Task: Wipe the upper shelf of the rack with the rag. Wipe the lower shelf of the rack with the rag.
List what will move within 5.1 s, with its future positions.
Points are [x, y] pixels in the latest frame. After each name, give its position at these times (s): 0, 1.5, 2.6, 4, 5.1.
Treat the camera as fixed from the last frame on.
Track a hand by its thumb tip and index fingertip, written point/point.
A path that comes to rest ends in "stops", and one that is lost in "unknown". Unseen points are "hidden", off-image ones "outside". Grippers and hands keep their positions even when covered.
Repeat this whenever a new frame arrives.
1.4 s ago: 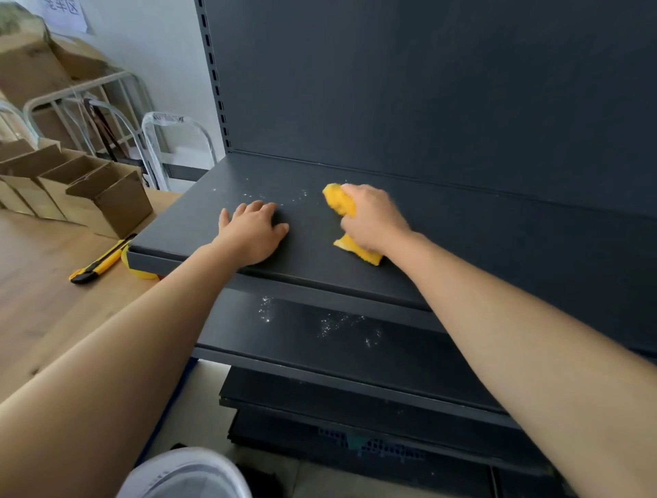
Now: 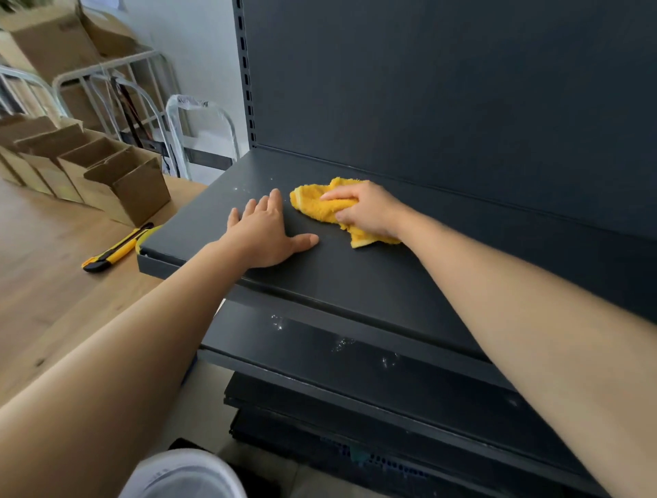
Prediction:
yellow rag: [337, 208] [399, 253] [310, 255] [528, 450] [280, 316]
left hand: [317, 235]/[276, 186] [277, 262]/[261, 237] [256, 280]/[274, 230] outside/[529, 420] [299, 326]/[281, 298]
right hand: [343, 215]/[321, 196] [409, 258]/[393, 236] [298, 266]/[283, 242] outside/[637, 428] [391, 376]/[407, 353]

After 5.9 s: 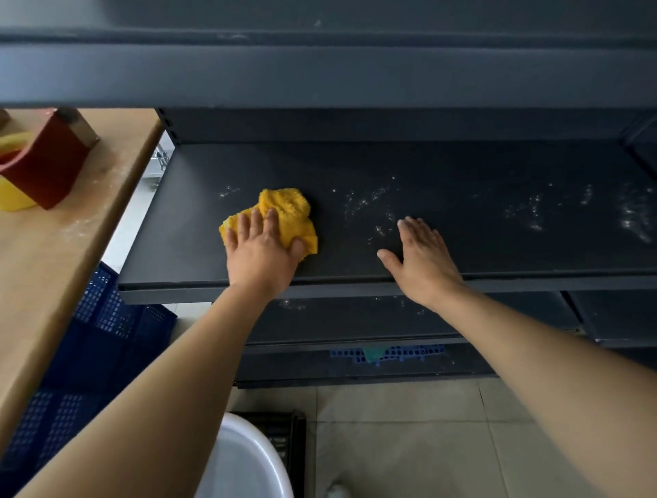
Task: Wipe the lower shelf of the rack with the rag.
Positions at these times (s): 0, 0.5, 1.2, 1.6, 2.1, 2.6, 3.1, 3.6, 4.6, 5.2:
yellow rag: [275, 219] [254, 220] [344, 190] [327, 215] [392, 229] [372, 198] [506, 202] [445, 217] [493, 224] [581, 210]
left hand: [301, 234]/[268, 202] [264, 232]/[240, 194] [364, 201]/[346, 170] [340, 232]/[324, 192] [414, 246]/[392, 206] [396, 209]/[367, 179] [529, 219]/[508, 186] [466, 235]/[441, 198] [519, 237]/[485, 200] [607, 228]/[582, 189]
right hand: [380, 247]/[403, 215] [318, 244]/[335, 208] [417, 233]/[436, 206] [433, 249]/[455, 219] [454, 254]/[470, 214] [483, 252]/[506, 209] [567, 237]/[558, 229] [552, 260]/[569, 228] [593, 258]/[589, 224] [651, 222]/[644, 199]

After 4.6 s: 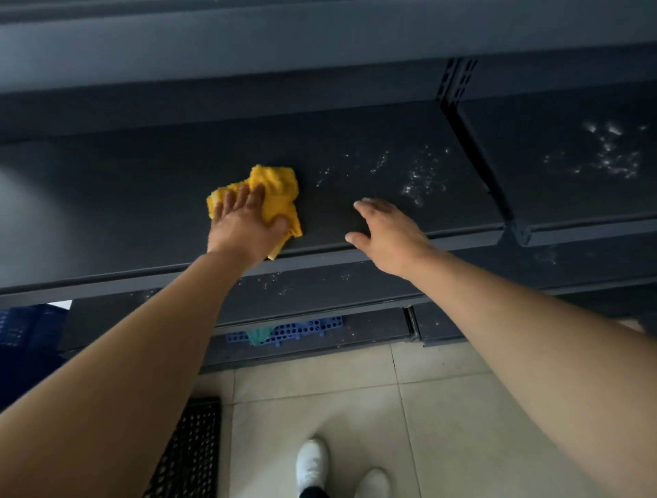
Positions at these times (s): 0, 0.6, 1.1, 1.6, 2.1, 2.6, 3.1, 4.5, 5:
yellow rag: [262, 204] [361, 180] [340, 153] [412, 181] [356, 180] [406, 179] [379, 140] [430, 213] [511, 205]
left hand: [284, 215]/[258, 179] [380, 196]/[366, 157] [366, 164]/[340, 131] [430, 198]/[419, 156] [383, 195]/[355, 159] [422, 193]/[404, 155] [406, 154]/[382, 121] [452, 225]/[423, 190] [532, 205]/[505, 174]
right hand: [347, 230]/[356, 194] [411, 186]/[414, 162] [423, 195]/[444, 166] [468, 195]/[476, 174] [453, 203]/[473, 171] [469, 205]/[477, 171] [469, 197]/[476, 169] [533, 228]/[526, 195] [579, 222]/[575, 196]

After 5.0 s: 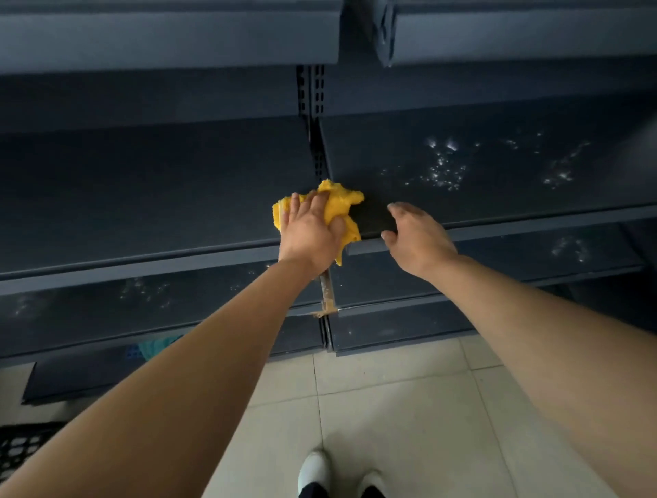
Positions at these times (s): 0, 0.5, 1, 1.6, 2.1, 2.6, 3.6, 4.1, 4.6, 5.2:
yellow rag: [325, 214] [386, 210] [445, 202] [408, 177] [384, 166] [459, 158] [417, 145] [506, 146] [477, 171] [578, 168]
left hand: [338, 213]/[323, 184] [408, 220]/[388, 189] [463, 213]/[447, 182] [435, 183]/[409, 157] [405, 172]/[378, 149] [481, 164]/[457, 140] [442, 148]/[407, 127] [525, 154]/[509, 127] [499, 178]/[469, 152] [603, 175]/[574, 148]
right hand: [385, 230]/[391, 205] [437, 220]/[442, 197] [481, 215]/[488, 193] [486, 209]/[490, 190] [497, 202]/[502, 181] [501, 201]/[500, 176] [512, 180]/[509, 166] [553, 170]/[545, 174] [597, 189]/[599, 159] [628, 192]/[634, 155]

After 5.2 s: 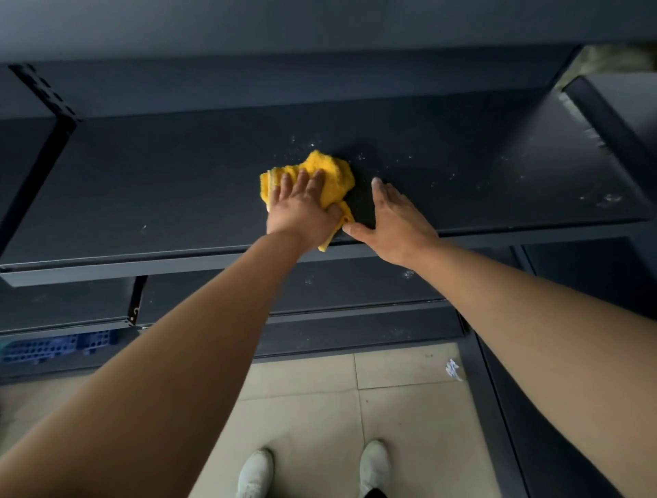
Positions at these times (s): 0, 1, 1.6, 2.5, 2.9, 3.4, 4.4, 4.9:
yellow rag: [314, 188] [256, 179] [269, 143] [241, 188] [226, 189] [188, 198] [371, 179] [391, 160]
left hand: [335, 198]/[315, 164] [283, 186]/[257, 155] [296, 149]/[268, 123] [255, 199]/[234, 166] [254, 197]/[219, 167] [200, 210]/[174, 175] [395, 192]/[374, 157] [419, 169]/[393, 139]
right hand: [345, 222]/[376, 174] [337, 214]/[371, 166] [346, 207]/[385, 154] [367, 211]/[400, 156] [327, 214]/[345, 160] [254, 214]/[269, 162] [433, 208]/[444, 183] [479, 202]/[503, 161]

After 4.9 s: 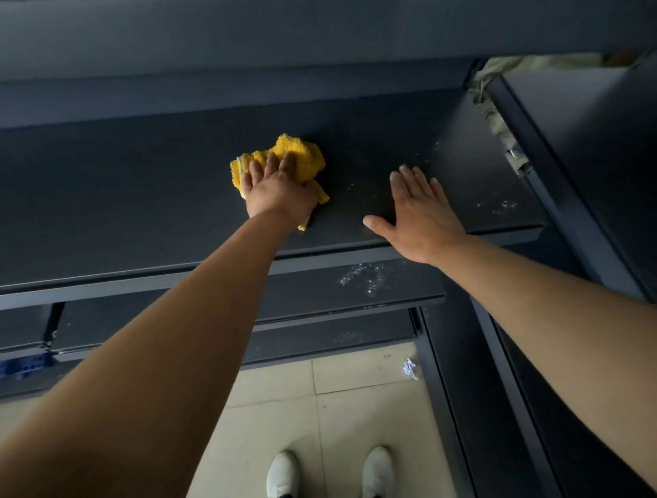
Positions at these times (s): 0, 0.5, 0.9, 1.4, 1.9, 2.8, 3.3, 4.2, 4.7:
yellow rag: [283, 170] [295, 170] [352, 162] [347, 146] [437, 156] [466, 172] [430, 203] [525, 206] [443, 225]
left hand: [311, 179]/[286, 147] [311, 179]/[291, 150] [379, 170]/[355, 139] [366, 158]/[345, 131] [452, 170]/[443, 132] [484, 189]/[476, 147] [437, 217]/[437, 176] [545, 227]/[550, 186] [438, 252]/[455, 203]
right hand: [367, 214]/[395, 168] [389, 209]/[412, 165] [436, 206]/[453, 178] [460, 186]/[475, 153] [471, 188]/[484, 155] [525, 182]/[540, 145] [501, 204]/[503, 180] [592, 201]/[577, 188] [497, 201]/[494, 176]

